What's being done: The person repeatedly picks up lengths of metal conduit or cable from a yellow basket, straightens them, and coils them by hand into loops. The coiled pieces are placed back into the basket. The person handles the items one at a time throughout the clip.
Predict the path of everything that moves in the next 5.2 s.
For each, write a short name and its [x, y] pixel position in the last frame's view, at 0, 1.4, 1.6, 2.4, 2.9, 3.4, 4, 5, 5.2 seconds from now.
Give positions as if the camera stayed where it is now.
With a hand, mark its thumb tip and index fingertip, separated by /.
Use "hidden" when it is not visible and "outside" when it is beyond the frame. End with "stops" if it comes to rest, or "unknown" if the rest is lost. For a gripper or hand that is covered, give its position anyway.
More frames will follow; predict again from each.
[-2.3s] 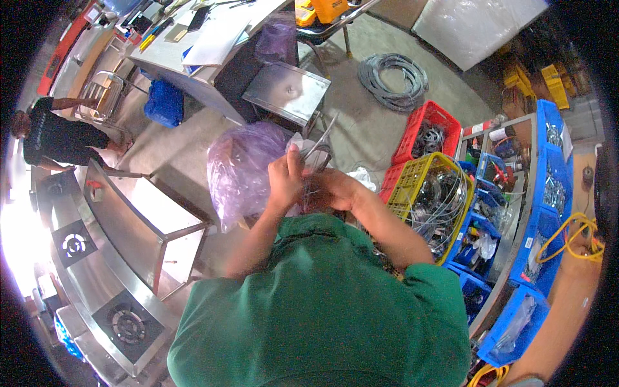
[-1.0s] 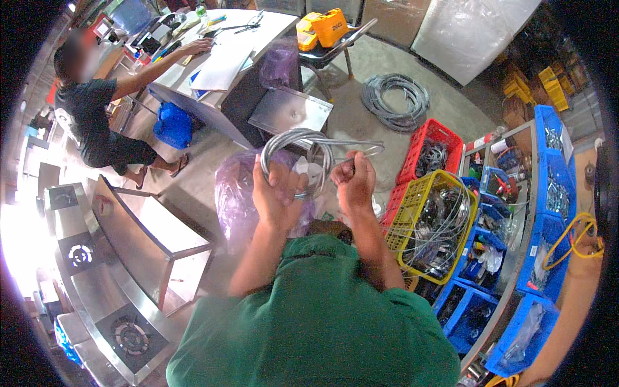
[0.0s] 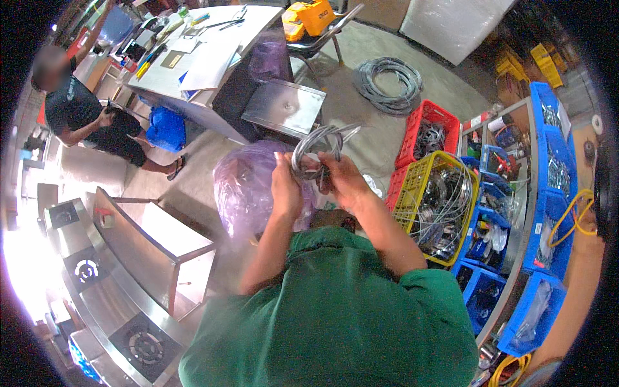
grey metal cable bundle: [317, 152] [304, 167] [318, 159] [326, 172] [313, 173] [315, 173] [300, 171] [306, 188] [320, 204]
left hand: [277, 150]/[306, 155] [272, 142]/[287, 146] [279, 143]/[291, 148] [288, 159]/[300, 172] [281, 161]/[296, 168] [284, 165]/[301, 173] [269, 164]/[284, 179] [296, 183]/[300, 186] [307, 190]/[314, 204]
right hand: [321, 152]/[317, 165] [351, 172]/[351, 166] [353, 161]/[349, 165] [358, 151]/[347, 150] [343, 161]/[331, 160] [334, 163]/[332, 169] [332, 160]/[325, 163] [328, 206]/[331, 199] [330, 222]/[323, 218]

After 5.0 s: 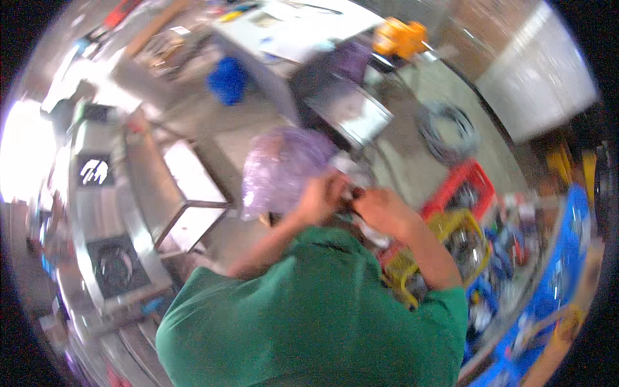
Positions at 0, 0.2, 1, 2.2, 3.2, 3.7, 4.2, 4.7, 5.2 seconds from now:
grey metal cable bundle: [348, 190] [353, 210] [340, 214] [348, 206] hidden hidden hidden hidden hidden
thin grey metal cable strands: hidden hidden hidden hidden [409, 256] [442, 267] [436, 261] [446, 256] [439, 258]
left hand: [343, 181]/[343, 185] [348, 192]/[346, 207] [338, 195]/[339, 202] [332, 172]/[343, 183] [310, 169]/[313, 171] [372, 226]/[368, 226] [357, 226]/[353, 228] [332, 254]/[328, 254] [331, 257]/[330, 256]
right hand: [360, 215]/[364, 209] [353, 230]/[349, 224] [332, 218]/[329, 213] [361, 205]/[363, 195] [407, 265]/[404, 264] [446, 263]/[446, 270] [443, 261]/[446, 265] [457, 249]/[461, 257] [449, 254]/[449, 258]

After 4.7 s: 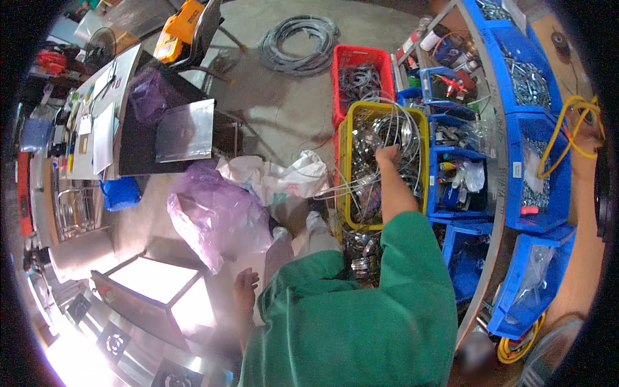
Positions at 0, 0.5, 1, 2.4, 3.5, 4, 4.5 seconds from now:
thin grey metal cable strands: [377, 160] [373, 166] [323, 160] [192, 210] [204, 270] hidden hidden
left hand: [249, 272]/[252, 270] [255, 271]/[259, 267] [256, 274]/[254, 271] [148, 262]/[163, 234] [192, 281]/[201, 275] [287, 224]/[289, 233] [300, 215]/[300, 224]
right hand: [380, 145]/[394, 146] [379, 154]/[384, 157] [327, 157]/[329, 154] [223, 275]/[226, 270] [211, 235]/[210, 244] [280, 156]/[286, 161] [292, 150]/[295, 149]

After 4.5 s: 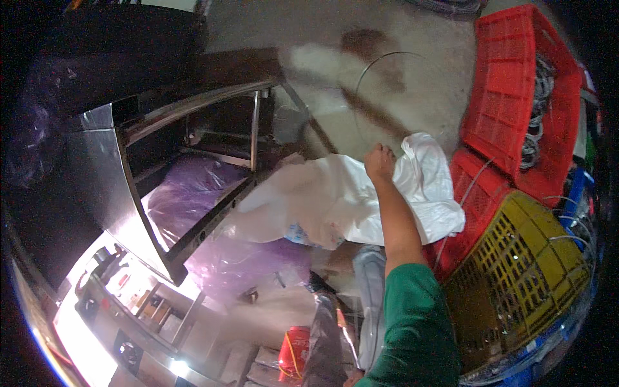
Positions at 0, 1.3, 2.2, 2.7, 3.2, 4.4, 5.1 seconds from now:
left hand: [367, 360]/[361, 360] outside outside outside outside outside unknown
right hand: [371, 150]/[377, 147] outside unknown

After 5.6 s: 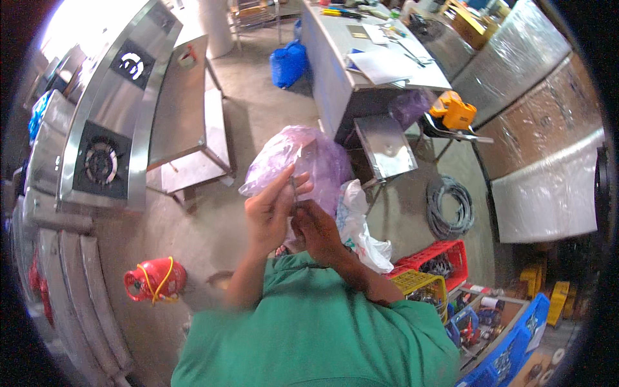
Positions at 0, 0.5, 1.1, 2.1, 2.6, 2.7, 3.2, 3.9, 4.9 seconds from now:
thin grey metal cable strands: [294, 196] [293, 213] [300, 249] [293, 251] [264, 260] [260, 264] [281, 255] [309, 213] [308, 233]
left hand: [293, 190]/[292, 170] [286, 209]/[284, 200] [280, 244]/[301, 243] [277, 254]/[286, 254] [262, 272]/[265, 275] [256, 275]/[260, 280] [278, 266]/[282, 269] [262, 180]/[277, 196] [323, 265]/[309, 264]
right hand: [296, 216]/[290, 209] [302, 223]/[300, 227] [317, 251]/[314, 252] [304, 255]/[301, 252] [267, 272]/[274, 264] [266, 272]/[270, 265] [288, 268]/[290, 264] [313, 244]/[305, 242] [349, 272]/[354, 262]

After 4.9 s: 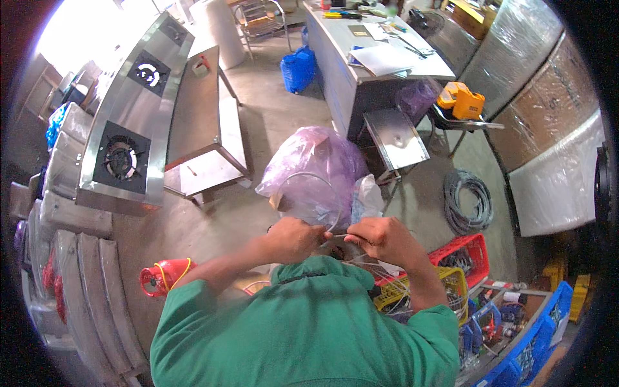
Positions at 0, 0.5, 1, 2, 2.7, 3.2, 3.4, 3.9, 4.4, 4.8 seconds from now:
thin grey metal cable strands: [309, 205] [327, 231] [335, 149] [328, 179] [330, 182] [315, 173] [317, 172] [315, 175] [328, 210] [327, 208]
left hand: [326, 239]/[313, 241] [286, 240]/[270, 275] [329, 163]/[326, 194] [345, 210]/[340, 207] [335, 227]/[319, 214] [327, 219]/[309, 207] [328, 219]/[311, 207] [326, 223]/[310, 211] [336, 244]/[322, 230] [327, 226]/[307, 224]
right hand: [351, 243]/[356, 234] [375, 204]/[366, 195] [337, 221]/[326, 225] [347, 225]/[346, 220] [350, 213]/[350, 199] [360, 216]/[368, 210] [365, 218]/[376, 212] [373, 216]/[382, 214] [346, 239]/[354, 239] [385, 226]/[390, 221]

